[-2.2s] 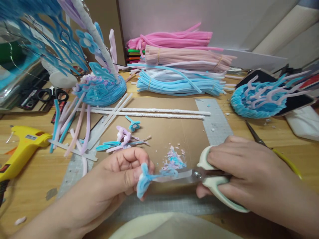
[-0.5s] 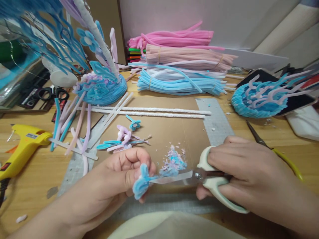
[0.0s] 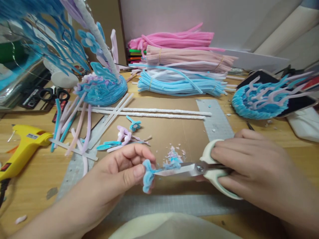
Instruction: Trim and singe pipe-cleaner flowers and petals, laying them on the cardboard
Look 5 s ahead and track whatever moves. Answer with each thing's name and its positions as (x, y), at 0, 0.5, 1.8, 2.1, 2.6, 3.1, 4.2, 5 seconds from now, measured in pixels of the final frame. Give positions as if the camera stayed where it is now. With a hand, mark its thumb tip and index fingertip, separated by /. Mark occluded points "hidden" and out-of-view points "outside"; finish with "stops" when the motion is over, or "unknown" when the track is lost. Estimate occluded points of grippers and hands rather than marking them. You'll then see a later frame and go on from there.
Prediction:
white-handled scissors: (200, 169) (206, 157) (193, 169) (193, 169) (200, 154) (200, 150) (196, 162) (194, 167)
left hand: (150, 167)/(153, 165) (147, 172)/(143, 177) (149, 169)/(144, 176) (145, 168)/(144, 176) (149, 170)/(148, 177) (146, 173)/(150, 173) (136, 171)/(147, 173) (131, 176)/(154, 182)
right hand: (211, 160)/(223, 173) (198, 163)/(219, 165) (188, 172)/(217, 175) (187, 176)/(218, 178) (191, 164)/(213, 168) (192, 164)/(214, 165) (198, 161)/(220, 170) (210, 162)/(217, 174)

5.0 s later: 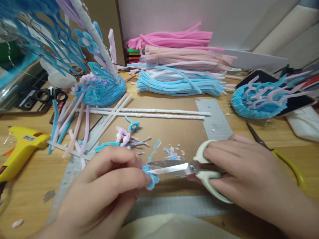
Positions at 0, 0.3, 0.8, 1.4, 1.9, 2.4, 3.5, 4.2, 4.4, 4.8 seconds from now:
white-handled scissors: (193, 168) (191, 166) (187, 166) (190, 168) (193, 168) (193, 164) (191, 164) (197, 150) (194, 150) (197, 156)
light blue pipe-cleaner flower: (151, 177) (151, 176) (149, 175) (147, 176) (145, 179) (143, 175) (143, 170) (136, 164) (138, 166) (139, 177)
left hand: (130, 178)/(153, 185) (131, 175)/(151, 184) (133, 177)/(148, 182) (134, 176)/(143, 184) (133, 177)/(136, 185) (133, 175)/(139, 178) (141, 170)/(140, 172) (140, 163)/(148, 166) (141, 165)/(147, 165) (134, 178)/(153, 180)
right hand: (210, 163)/(217, 174) (209, 162)/(214, 173) (203, 163)/(211, 175) (202, 162)/(216, 179) (214, 163)/(220, 175) (213, 160)/(219, 171) (209, 158)/(218, 175) (192, 155)/(210, 162) (190, 158)/(206, 160) (196, 158)/(217, 161)

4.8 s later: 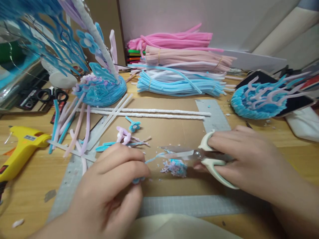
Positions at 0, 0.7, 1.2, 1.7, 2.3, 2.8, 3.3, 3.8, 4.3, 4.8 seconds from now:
white-handled scissors: (198, 155) (196, 159) (197, 161) (202, 153) (199, 162) (198, 167) (198, 162) (199, 154) (199, 153) (204, 201)
light blue pipe-cleaner flower: (140, 177) (141, 180) (139, 179) (141, 174) (153, 168) (152, 170) (160, 165) (159, 196) (147, 172) (126, 150)
left hand: (135, 177)/(154, 180) (136, 177)/(156, 184) (134, 177)/(152, 183) (131, 173)/(152, 175) (130, 181)/(154, 184) (131, 178)/(153, 187) (135, 155)/(146, 149) (162, 201)/(163, 198) (144, 169)/(150, 171) (134, 145)/(129, 141)
right hand: (197, 158)/(217, 161) (211, 157)/(216, 163) (212, 157)/(217, 165) (197, 167)/(217, 160) (195, 177)/(219, 169) (195, 183)/(218, 173) (194, 177)/(220, 174) (202, 165)/(213, 162) (200, 166)/(211, 159) (214, 203)/(227, 203)

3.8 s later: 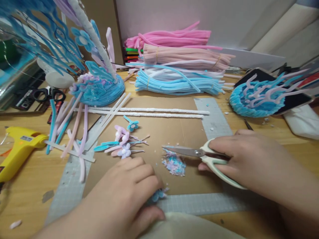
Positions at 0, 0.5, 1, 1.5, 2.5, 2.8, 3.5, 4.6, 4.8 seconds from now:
white-handled scissors: (198, 153) (198, 151) (203, 200) (201, 176) (198, 154) (196, 157) (197, 158) (197, 162) (196, 162)
light blue pipe-cleaner flower: (158, 195) (145, 171) (123, 149) (125, 151) (133, 163) (134, 163) (132, 164) (139, 169) (139, 169)
left hand: (161, 200)/(161, 197) (142, 168)/(148, 171) (132, 145)/(127, 140) (133, 147)/(132, 136) (138, 162)/(133, 152) (137, 164)/(136, 153) (134, 160)/(135, 151) (143, 169)/(143, 160) (144, 169)/(144, 161)
right hand: (201, 163)/(212, 161) (199, 165)/(210, 158) (213, 201)/(225, 201) (212, 188)/(222, 188) (210, 152)/(217, 159) (207, 155)/(218, 161) (201, 158)/(222, 165) (210, 158)/(217, 163) (211, 157)/(217, 164)

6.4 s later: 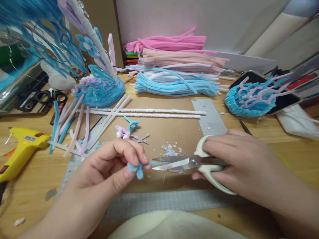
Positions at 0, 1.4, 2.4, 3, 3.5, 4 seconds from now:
white-handled scissors: (193, 162) (196, 164) (193, 154) (188, 152) (188, 149) (191, 153)
light blue pipe-cleaner flower: (137, 169) (136, 167) (117, 139) (112, 148) stops
turquoise pipe-cleaner flower: (133, 125) (133, 125) (133, 125) (132, 127) (129, 136) (173, 184)
left hand: (139, 165)/(135, 168) (139, 163)/(133, 166) (118, 143)/(125, 135) (133, 124)/(131, 121) (127, 121)/(124, 124) (161, 174)/(162, 175)
right hand: (193, 167)/(213, 166) (197, 172)/(217, 175) (197, 164)/(209, 162) (193, 162)/(203, 163) (193, 160)/(203, 157) (203, 157)/(209, 156)

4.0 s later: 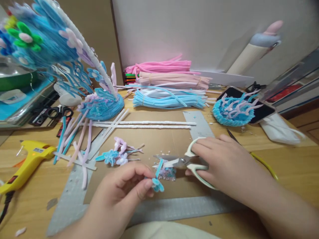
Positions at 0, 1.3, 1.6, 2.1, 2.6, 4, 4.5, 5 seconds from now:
white-handled scissors: (183, 161) (187, 165) (190, 163) (195, 160) (190, 167) (188, 162) (185, 163) (187, 167)
turquoise pipe-cleaner flower: (158, 185) (159, 186) (156, 183) (152, 177) (146, 177) (135, 166) (135, 167) (135, 172)
left hand: (152, 179)/(154, 181) (154, 182)/(159, 189) (151, 179)/(155, 187) (144, 173)/(149, 181) (147, 171)/(147, 173) (139, 165)/(141, 160) (140, 167)/(139, 163) (140, 170)/(140, 172)
right hand: (194, 165)/(198, 163) (200, 167)/(200, 164) (202, 166)/(204, 163) (205, 164)/(211, 162) (203, 165)/(207, 169) (189, 169)/(207, 171) (185, 174)/(199, 166) (188, 180)/(202, 172)

